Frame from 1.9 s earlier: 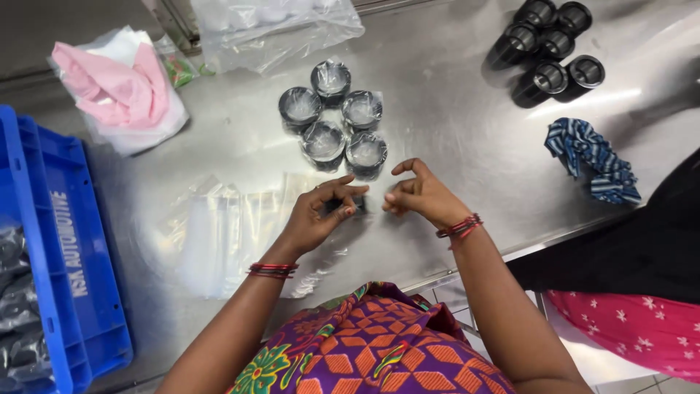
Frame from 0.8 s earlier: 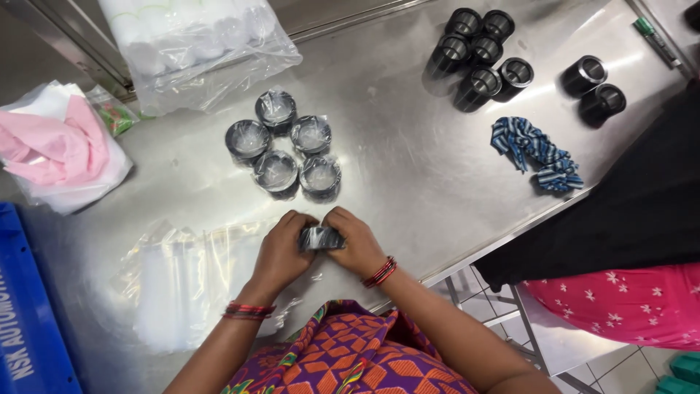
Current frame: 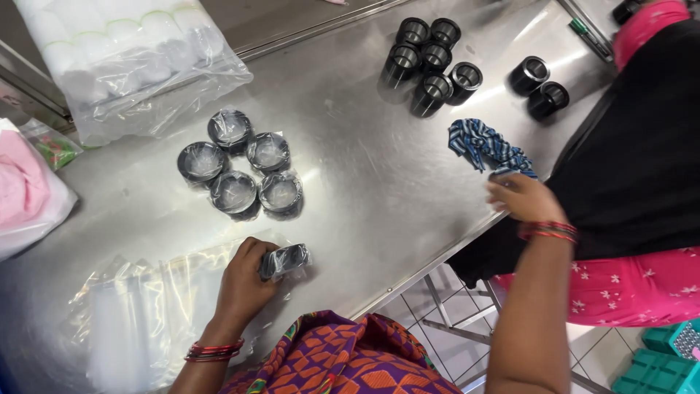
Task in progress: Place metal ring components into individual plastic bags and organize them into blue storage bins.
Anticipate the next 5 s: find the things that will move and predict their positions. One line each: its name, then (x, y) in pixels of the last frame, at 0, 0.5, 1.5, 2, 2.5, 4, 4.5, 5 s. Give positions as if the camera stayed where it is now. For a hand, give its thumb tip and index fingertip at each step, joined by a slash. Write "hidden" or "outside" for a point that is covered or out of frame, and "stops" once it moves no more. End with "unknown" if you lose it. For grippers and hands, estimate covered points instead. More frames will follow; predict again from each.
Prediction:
black metal ring: (283, 260) (276, 262) (290, 258) (283, 259) (294, 253) (314, 238) (316, 128) (300, 140)
bagged metal ring: (268, 153) (268, 153) (268, 153) (268, 153) (268, 153) (268, 153) (268, 153) (251, 145)
left hand: (280, 275)/(276, 251) (275, 275)/(266, 252) (284, 271)/(280, 250) (278, 272)/(271, 249) (288, 269)/(281, 246) (306, 252)/(294, 219) (315, 221)/(312, 200) (314, 169)/(297, 135)
right hand: (489, 186)/(494, 183) (364, 189)/(355, 168) (337, 214)/(337, 178) (375, 147)/(376, 126) (308, 267)/(299, 237) (319, 236)/(318, 223) (323, 168)/(319, 140) (444, 124)/(476, 115)

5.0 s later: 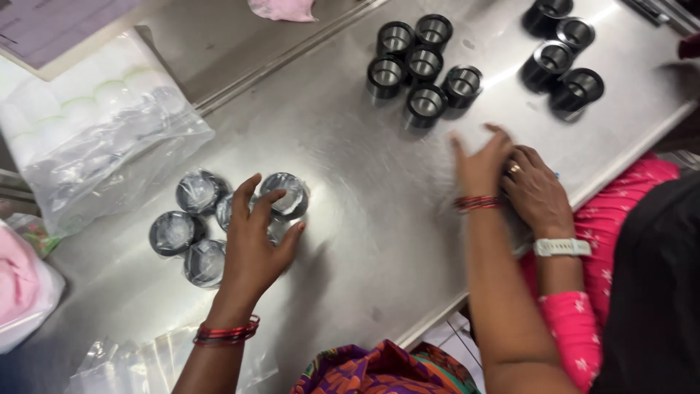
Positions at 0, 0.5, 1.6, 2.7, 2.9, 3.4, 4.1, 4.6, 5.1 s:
black metal ring: (284, 196) (286, 197) (284, 223) (268, 212) (266, 213) (263, 213) (251, 229) stops
black metal ring: (385, 76) (385, 76) (356, 107) (327, 177) (339, 170) (334, 165) (323, 276) (284, 368) (314, 318)
black metal ring: (425, 105) (425, 105) (432, 139) (391, 225) stops
black metal ring: (423, 65) (423, 65) (400, 108) (368, 187) (372, 179) stops
black metal ring: (463, 85) (463, 85) (445, 102) (436, 218) (445, 213) stops
black metal ring: (433, 32) (433, 32) (421, 70) (409, 185) (424, 181) (414, 184) stops
black metal ring: (395, 41) (395, 41) (374, 71) (353, 148) (359, 141) stops
bagged metal ring: (233, 211) (236, 210) hidden hidden hidden hidden (218, 242) stops
small clear plastic bag: hidden hidden hidden hidden hidden hidden (281, 332) (287, 321) (318, 299)
left hand: (302, 226)/(281, 190) (312, 221)/(277, 179) (291, 241)/(269, 207) (279, 233)/(257, 221) (278, 232)/(257, 221) (276, 226)/(254, 215) (296, 329)/(295, 317) (300, 312)/(296, 310) (307, 305)/(305, 298)
right hand: (451, 140)/(488, 125) (521, 17)/(482, 23) (392, 63)/(371, 55) (395, 164)/(385, 148) (440, 169)/(439, 153) (347, 187)/(325, 143) (353, 277)/(331, 236) (372, 328)/(310, 277) (332, 280)/(347, 271)

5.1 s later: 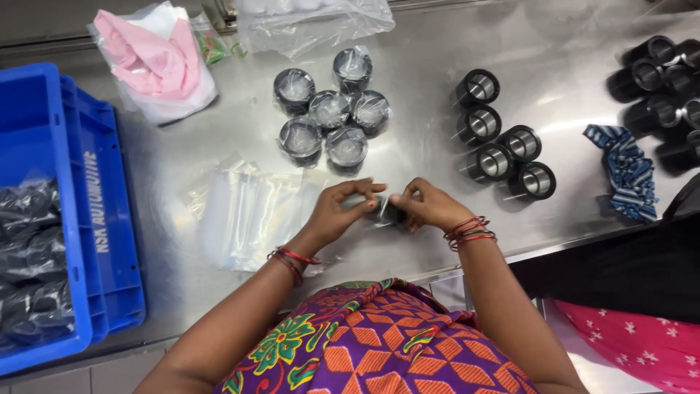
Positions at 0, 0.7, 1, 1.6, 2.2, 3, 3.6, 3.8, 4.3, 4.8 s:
black metal ring: (389, 211) (381, 211) (392, 206) (406, 99) stops
black metal ring: (490, 162) (490, 162) (490, 162) (492, 163) (385, 219) (354, 206) (427, 174) (422, 135) stops
black metal ring: (480, 124) (480, 124) (480, 124) (480, 124) (480, 124) (480, 124) (480, 124) (480, 124) (438, 184) (352, 200)
small clear plastic bag: (378, 208) (385, 215) (393, 205) hidden hidden hidden hidden hidden hidden hidden
small clear plastic bag: hidden hidden hidden (359, 219) (374, 222) (358, 206) (425, 173) hidden hidden hidden
small clear plastic bag: hidden hidden hidden hidden hidden hidden hidden (346, 224) (359, 211) (378, 206)
left hand: (373, 205)/(374, 198) (373, 221)/(377, 188) (380, 216)/(384, 198) (362, 225)/(361, 221) (362, 216)/(363, 211) (344, 201)/(346, 191) (335, 241)/(335, 232) (353, 241)/(354, 231) (356, 219)/(355, 215) (366, 200)/(363, 198)
right hand: (394, 199)/(405, 200) (386, 212)/(394, 203) (385, 216)/(398, 203) (463, 183)/(499, 139) (393, 223)/(394, 197) (362, 219)/(366, 195) (418, 201)/(423, 182) (442, 166)/(451, 133) (426, 199)/(451, 161) (405, 203)/(406, 188)

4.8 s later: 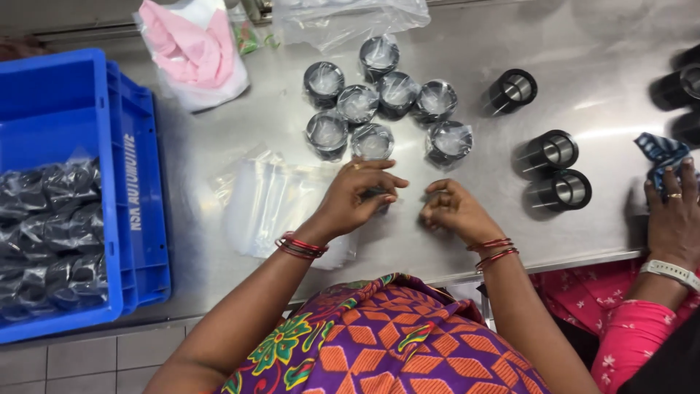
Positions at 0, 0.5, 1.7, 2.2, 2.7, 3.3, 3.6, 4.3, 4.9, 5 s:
black metal ring: (377, 199) (387, 206) (427, 161) stops
black metal ring: (564, 190) (564, 190) (530, 197) (395, 221) (381, 216) (383, 215) (463, 187) (470, 177) stops
black metal ring: (552, 152) (552, 152) (552, 152) (552, 152) (552, 152) (552, 152) (552, 152) (476, 221) (394, 229) (391, 228)
small clear plastic bag: (402, 206) (394, 221) hidden hidden hidden hidden hidden hidden hidden hidden
small clear plastic bag: hidden hidden (375, 228) (386, 222) (387, 223) (383, 215) (464, 184) hidden hidden hidden
small clear plastic bag: hidden hidden hidden hidden hidden hidden (375, 239) (385, 215) (397, 238) (391, 233)
left hand: (391, 200)/(389, 197) (386, 226)/(383, 185) (374, 217)/(372, 216) (376, 212)/(376, 211) (366, 211)/(365, 202) (375, 220)/(371, 200) (379, 238)/(376, 221) (386, 226)/(385, 220) (403, 220)/(401, 212) (391, 219)/(389, 212)
right hand: (429, 205)/(431, 190) (391, 208)/(401, 197) (509, 208)/(552, 180) (409, 227)/(416, 207) (370, 222)/(373, 202) (376, 229)/(392, 203) (466, 210)/(472, 193) (467, 244)/(475, 197) (391, 250)/(388, 204) (385, 243)/(390, 204)

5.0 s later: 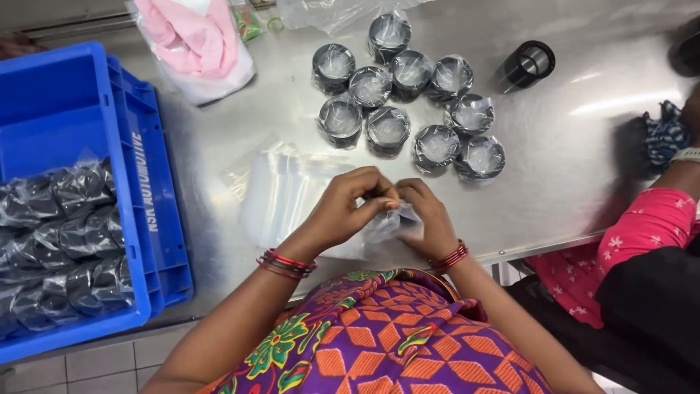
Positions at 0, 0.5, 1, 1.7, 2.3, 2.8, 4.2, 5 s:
black metal ring: (470, 115) (470, 115) (470, 115) (470, 115) (470, 115) (470, 115) (470, 115) (454, 130)
black metal ring: (480, 158) (480, 158) (480, 158) (480, 158) (480, 158) (480, 158) (452, 174) (456, 208)
black metal ring: (394, 219) (398, 200) (443, 184) (409, 162) (409, 162) (409, 162) (405, 174) (443, 121)
black metal ring: (530, 63) (530, 63) (530, 63) (500, 119) (390, 231) (360, 257) (466, 160) (476, 196)
small clear plastic bag: (394, 223) (398, 200) (443, 184) hidden hidden hidden hidden hidden
small clear plastic bag: hidden hidden (363, 234) (362, 224) (387, 226) (401, 230) (462, 159) hidden
left hand: (393, 209)/(391, 202) (382, 201)/(381, 188) (370, 230)/(372, 228) (362, 223)/(359, 221) (374, 220)/(373, 216) (389, 227)/(388, 215) (411, 197)/(410, 152) (449, 139)/(461, 107)
right hand: (388, 233)/(390, 194) (389, 226)/(398, 196) (443, 210)/(445, 191) (492, 137)/(505, 93) (406, 229)/(411, 189) (387, 229)/(394, 206) (434, 188)/(487, 138) (454, 219)/(473, 172)

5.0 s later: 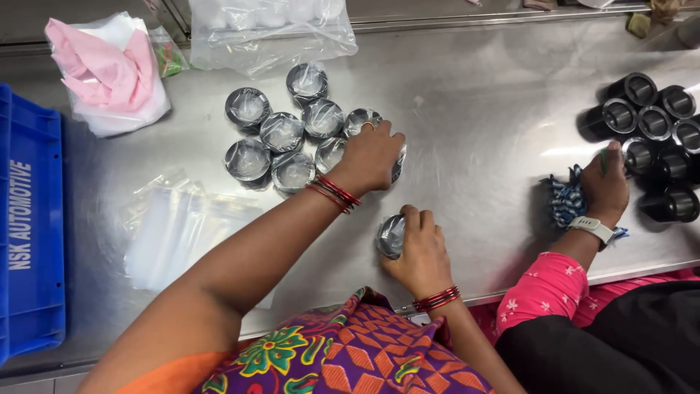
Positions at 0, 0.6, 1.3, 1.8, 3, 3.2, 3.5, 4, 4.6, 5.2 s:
black metal ring: (392, 166) (332, 249) outside outside hidden hidden hidden hidden hidden hidden
black metal ring: (332, 155) (332, 155) (332, 155) (332, 155) (344, 147) (326, 146) (322, 155) (263, 128) outside outside
black metal ring: (396, 241) (397, 231) (82, 179) (53, 145) hidden hidden hidden hidden hidden hidden
black metal ring: (383, 156) (326, 244) outside outside hidden hidden hidden hidden hidden hidden
black metal ring: (396, 234) (385, 231) outside (17, 145) outside outside outside outside outside hidden
bagged metal ring: (248, 161) (248, 161) (248, 161) (248, 161) (248, 161) (236, 148) (237, 152) (243, 151) outside outside
bagged metal ring: (293, 173) (293, 173) (293, 173) (293, 173) (293, 173) (293, 173) (293, 173) (253, 160) outside outside
left hand: (387, 174)/(399, 144) (327, 259)/(337, 226) outside outside (143, 148)/(138, 112) (242, 175)/(238, 105) (249, 177)/(233, 96) (249, 177)/(236, 137) outside outside/(12, 150)
right hand: (387, 253)/(405, 208) (379, 251)/(398, 208) outside outside (337, 165)/(351, 126) (312, 167)/(343, 126) (306, 176)/(334, 137) (262, 179)/(268, 139) outside outside

